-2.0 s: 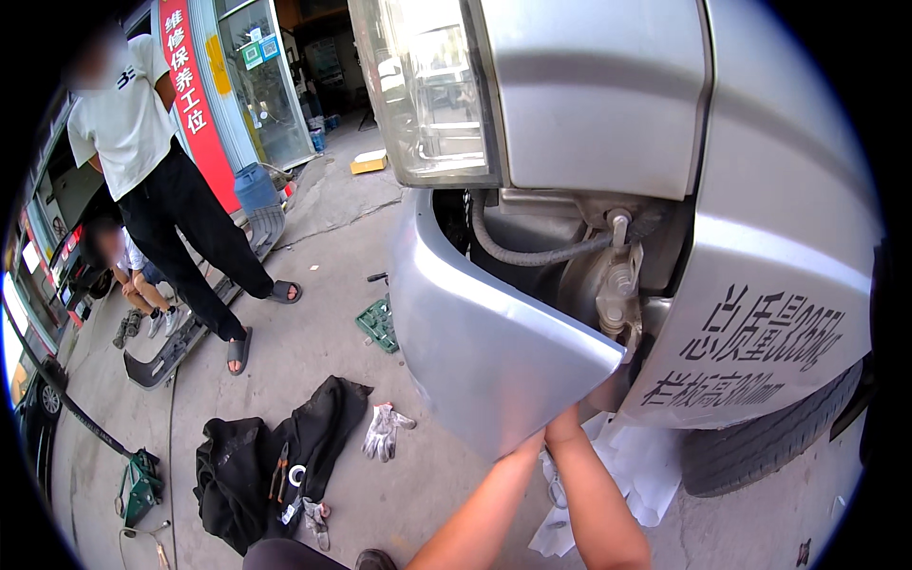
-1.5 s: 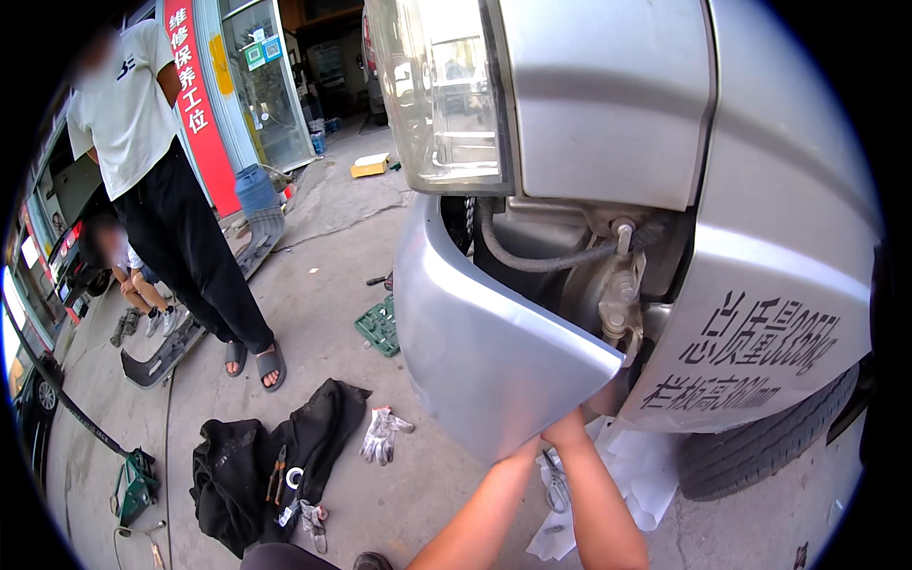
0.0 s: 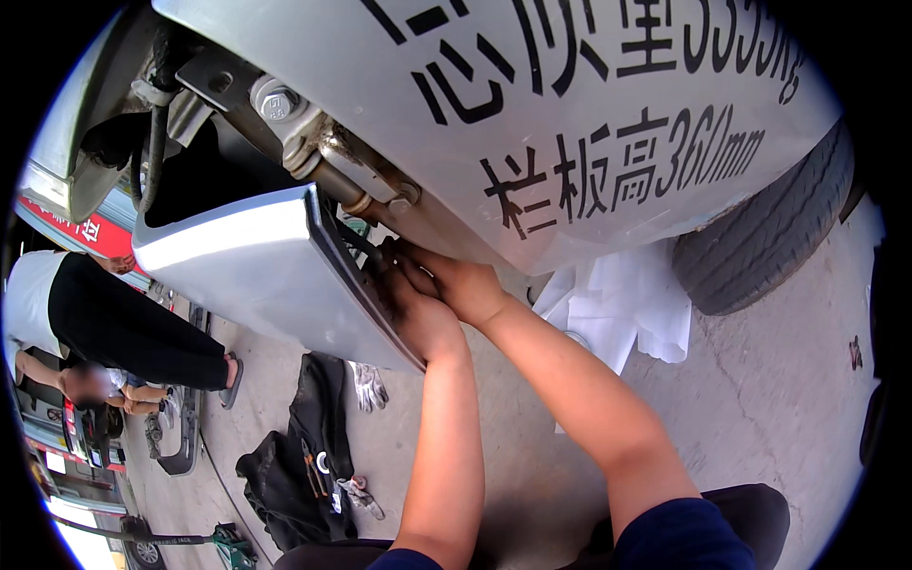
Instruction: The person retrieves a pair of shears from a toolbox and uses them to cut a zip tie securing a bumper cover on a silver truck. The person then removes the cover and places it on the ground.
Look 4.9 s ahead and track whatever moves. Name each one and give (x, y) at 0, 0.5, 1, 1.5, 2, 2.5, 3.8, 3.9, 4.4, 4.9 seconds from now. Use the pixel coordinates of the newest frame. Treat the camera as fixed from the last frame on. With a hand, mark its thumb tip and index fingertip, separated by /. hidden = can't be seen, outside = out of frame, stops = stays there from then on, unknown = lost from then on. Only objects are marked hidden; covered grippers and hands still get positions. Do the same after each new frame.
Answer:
white tape roll: (322, 462) (322, 462) (322, 462) (322, 462) (322, 462) (322, 462) (322, 462) (322, 462) (326, 464) (503, 312)
left hand: (384, 263)/(393, 250) (382, 266)/(388, 249) (393, 264)/(402, 251) (447, 273)/(450, 265) (448, 276)/(436, 260) (412, 290)/(382, 271) (324, 465)/(316, 463) (329, 466)/(321, 466) (320, 462)/(320, 452) (514, 315)/(513, 299)
right hand: (409, 270)/(401, 250) (400, 262)/(394, 258) (409, 257)/(403, 243) (442, 242)/(428, 245) (439, 239)/(426, 241) (434, 251)/(431, 256) (474, 414)/(481, 409) (471, 420)/(478, 415) (487, 394)/(489, 389) (519, 293)/(496, 285)

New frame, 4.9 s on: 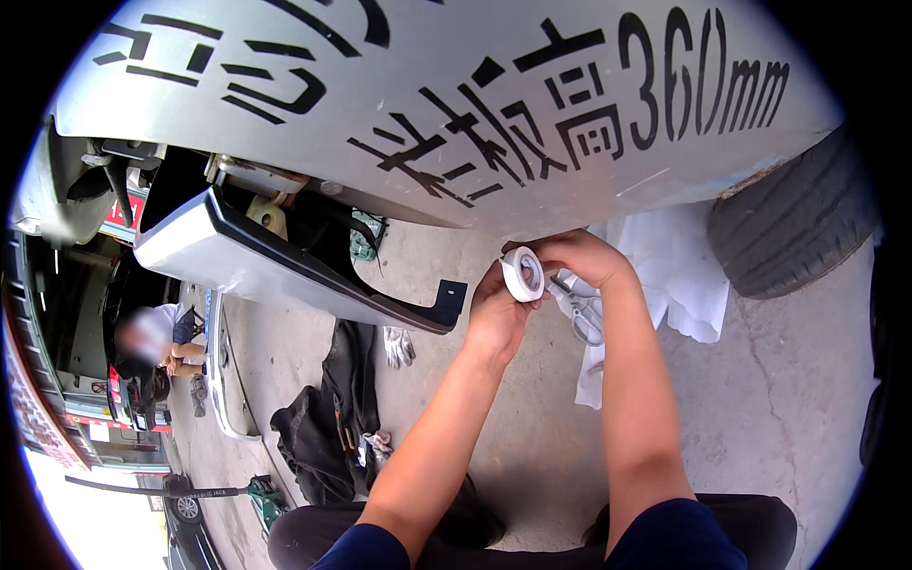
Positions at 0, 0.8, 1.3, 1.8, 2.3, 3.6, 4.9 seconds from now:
white tape roll: (523, 274) (464, 240) (420, 254) (417, 241) (415, 242) hidden hidden
black cable with thin wire ends: (372, 224) (372, 224) (358, 251) (361, 239) (360, 242) hidden hidden
left hand: (530, 278)/(531, 261) (404, 228)/(374, 237) (371, 256)/(372, 259) (384, 239)/(380, 252) (383, 241)/(375, 241) (384, 229)/(389, 221) (404, 242)/(369, 230)
right hand: (536, 255)/(514, 246) (480, 221)/(453, 219) (445, 236)/(415, 235) (424, 209)/(420, 227) (428, 217)/(436, 224) (409, 191)/(399, 195) (409, 184)/(395, 190)

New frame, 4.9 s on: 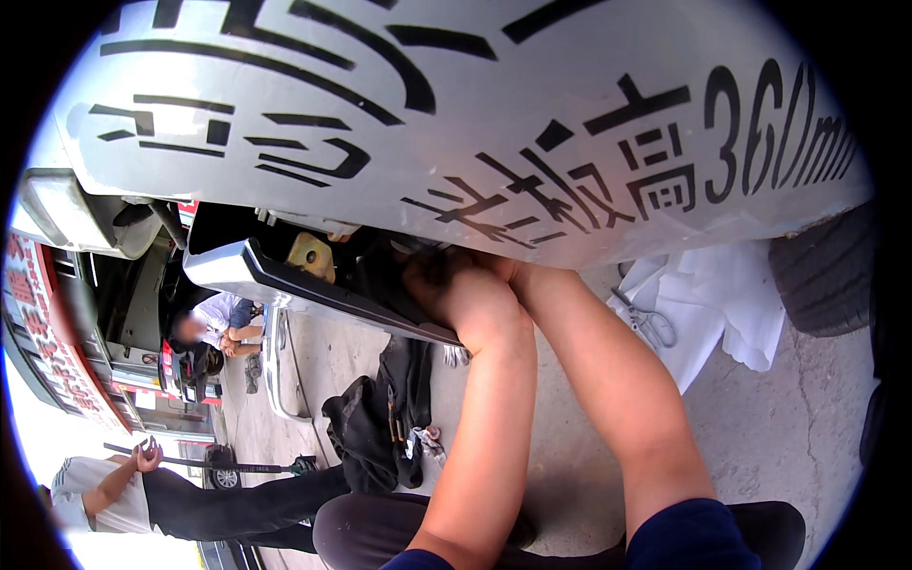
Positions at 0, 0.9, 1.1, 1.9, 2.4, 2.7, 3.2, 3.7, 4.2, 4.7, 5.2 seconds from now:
left hand: (462, 254)/(427, 239) (453, 253)/(432, 244) (458, 245)/(439, 234) (446, 245)/(429, 239) (454, 243)/(429, 238) (454, 239)/(426, 234) (452, 240)/(432, 237) (458, 243)/(436, 234) (448, 248)/(431, 239) (444, 248)/(432, 239) (434, 247)/(435, 235)
right hand: (468, 194)/(454, 199) (494, 193)/(497, 183) (492, 195)/(497, 184) (469, 204)/(477, 190) (479, 208)/(488, 194) (454, 229)/(462, 213) (463, 226)/(473, 211) (449, 233)/(460, 217) (475, 221)/(485, 205) (468, 223)/(480, 204) (455, 231)/(467, 210)

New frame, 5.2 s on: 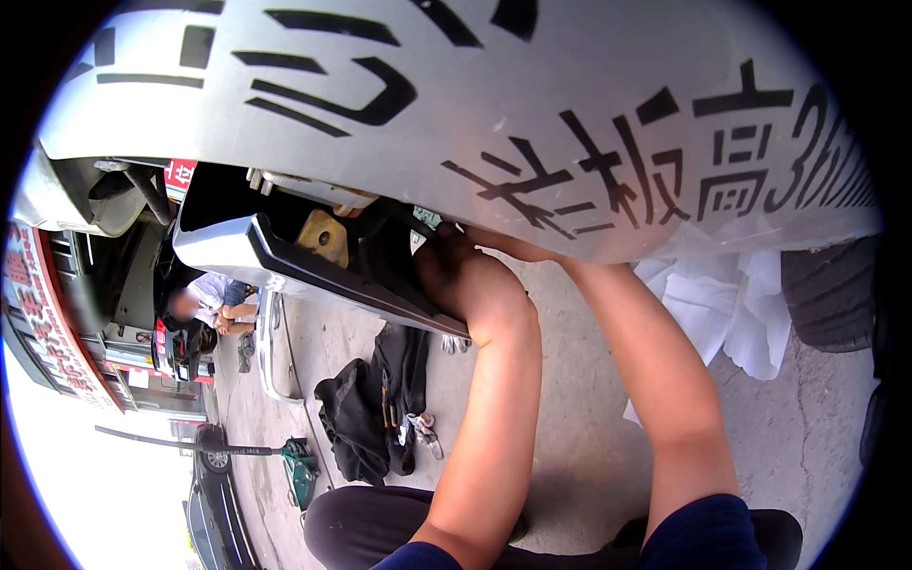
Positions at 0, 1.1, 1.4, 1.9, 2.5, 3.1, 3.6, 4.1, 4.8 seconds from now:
black cable with thin wire ends: hidden hidden hidden (422, 220) (443, 212) (442, 222) (449, 220) (448, 217) (447, 226)
left hand: (443, 230)/(444, 218) (443, 215)/(431, 206) (442, 221)/(433, 215) (427, 198)/(431, 203) (441, 210)/(450, 212) (460, 243)/(447, 229) (468, 243)/(486, 226) (453, 243)/(464, 218) (463, 230)/(460, 220)
right hand: (466, 215)/(480, 194) (473, 211)/(471, 179) (452, 209)/(450, 179) (568, 295)/(578, 291) (561, 287)/(547, 254) (513, 242)/(505, 231) (487, 196)/(478, 193) (490, 215)/(487, 218) (487, 222)/(483, 214)

